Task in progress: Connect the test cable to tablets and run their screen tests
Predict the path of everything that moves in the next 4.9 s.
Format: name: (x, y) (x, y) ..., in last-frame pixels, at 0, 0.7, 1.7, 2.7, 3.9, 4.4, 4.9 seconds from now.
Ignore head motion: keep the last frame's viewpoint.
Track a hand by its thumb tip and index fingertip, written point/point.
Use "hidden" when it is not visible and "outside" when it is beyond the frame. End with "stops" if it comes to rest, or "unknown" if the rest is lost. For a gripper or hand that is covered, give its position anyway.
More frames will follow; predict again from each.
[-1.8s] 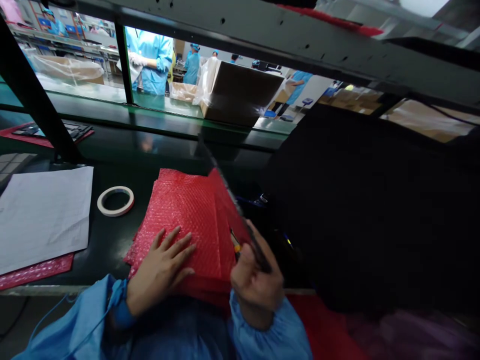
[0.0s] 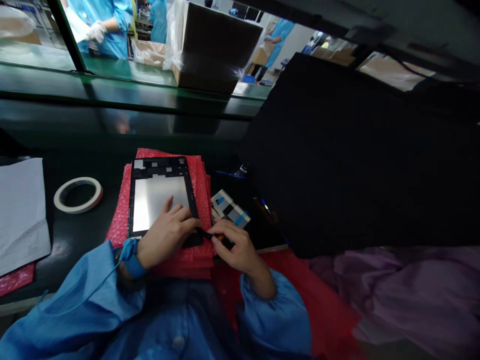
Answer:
black tablet screen panel: (161, 198) (160, 202) (160, 202) (160, 202) (159, 208) (115, 121) hidden
red bubble wrap sheet: (163, 210) (163, 210) (163, 210) (163, 210) (162, 217) (116, 127) hidden
blue pry tool: (229, 174) (229, 174) (222, 238) (236, 202) stops
orange and black flex test cable: (215, 236) (216, 212) stops
left hand: (192, 226)/(202, 226) (187, 220)/(201, 215) (167, 212)/(164, 193) (166, 212)/(163, 193) (137, 195)/(129, 191) (110, 118)/(101, 115) unknown
right hand: (214, 236)/(207, 235) (235, 202)/(227, 204) (191, 215)/(187, 233) (246, 179)/(242, 164) (191, 230)/(181, 216) (203, 222)/(192, 213) (204, 223)/(192, 213)

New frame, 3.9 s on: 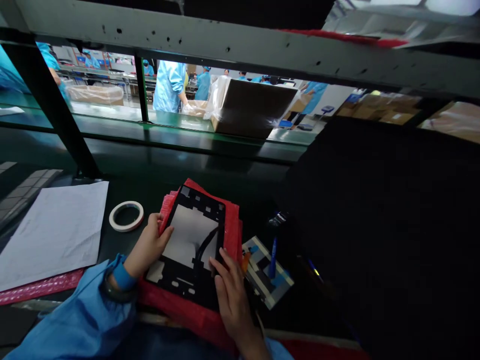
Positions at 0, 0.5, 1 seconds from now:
black tablet screen panel: (190, 243) (165, 160) hidden
red bubble wrap sheet: (191, 253) (165, 164) hidden
left hand: (173, 225)/(166, 220) (163, 158)/(157, 155) unknown
right hand: (219, 276)/(210, 257) (233, 271)/(221, 257) (233, 272)/(221, 257)

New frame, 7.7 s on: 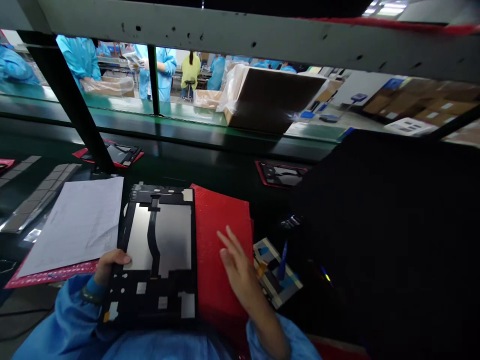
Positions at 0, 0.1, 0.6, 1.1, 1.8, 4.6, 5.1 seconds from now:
black tablet screen panel: hidden hidden (176, 270) (177, 218) (170, 224) (181, 219) (160, 221)
red bubble wrap sheet: (216, 245) (216, 245) (216, 245) (216, 245) (271, 231) (224, 256) (311, 241)
right hand: (220, 248)/(216, 231) (234, 238)/(226, 221) (229, 222)/(220, 214) (200, 245)/(197, 222) (286, 254)/(274, 245) (226, 214)/(223, 214) (234, 226)/(235, 218)

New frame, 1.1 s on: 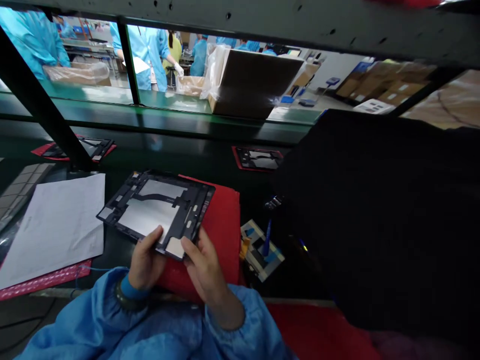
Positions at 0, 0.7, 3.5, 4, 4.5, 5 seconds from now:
black tablet screen panel: (156, 210) (153, 217) (166, 210) (143, 215) (112, 222) (198, 240)
red bubble wrap sheet: (214, 235) (253, 212) (208, 242) (284, 217) stops
left hand: (162, 225)/(163, 227) (134, 239)/(131, 235) (139, 213)/(140, 201) unknown
right hand: (186, 234)/(183, 212) (268, 232)/(258, 225) (213, 202)/(211, 202) (220, 212)/(222, 204) (190, 215)/(170, 220) (218, 196)/(213, 207)

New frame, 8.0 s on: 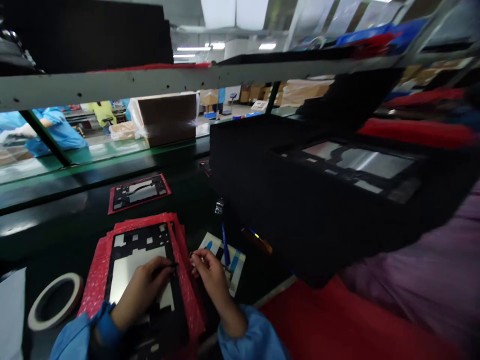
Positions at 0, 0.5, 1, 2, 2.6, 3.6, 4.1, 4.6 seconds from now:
orange and black flex test cable: (192, 259) (186, 257) (184, 258) (184, 256) (183, 257) (179, 258) stops
right hand: (192, 250)/(192, 253) (187, 258)/(186, 259) (185, 260)/(184, 262) (185, 259)/(184, 261) (183, 260)/(184, 263) (180, 261)/(180, 262) stops

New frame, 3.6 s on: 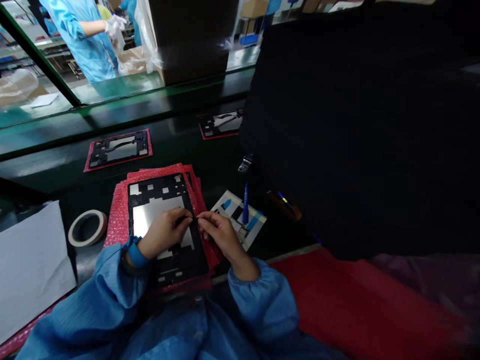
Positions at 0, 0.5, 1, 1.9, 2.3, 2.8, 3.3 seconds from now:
black tablet screen panel: (165, 228) (165, 228) (165, 228) (169, 227) (230, 191) (200, 206) (158, 226)
red bubble wrap sheet: (161, 228) (161, 228) (161, 228) (161, 228) (172, 226) (149, 240) (140, 254)
orange and black flex test cable: (197, 217) (198, 218) (198, 220) (196, 262) (196, 262) (211, 250) (220, 242)
left hand: (189, 218)/(194, 221) (191, 219)/(193, 221) (191, 218)/(195, 219) (131, 226)/(138, 213) (147, 221)/(133, 203) (126, 231)/(119, 210) (125, 246)/(144, 237)
right hand: (198, 219)/(196, 219) (197, 220)/(197, 221) (196, 217)/(194, 220) (184, 283)/(171, 262) (253, 229)/(244, 217) (222, 236)/(220, 228) (228, 231)/(219, 238)

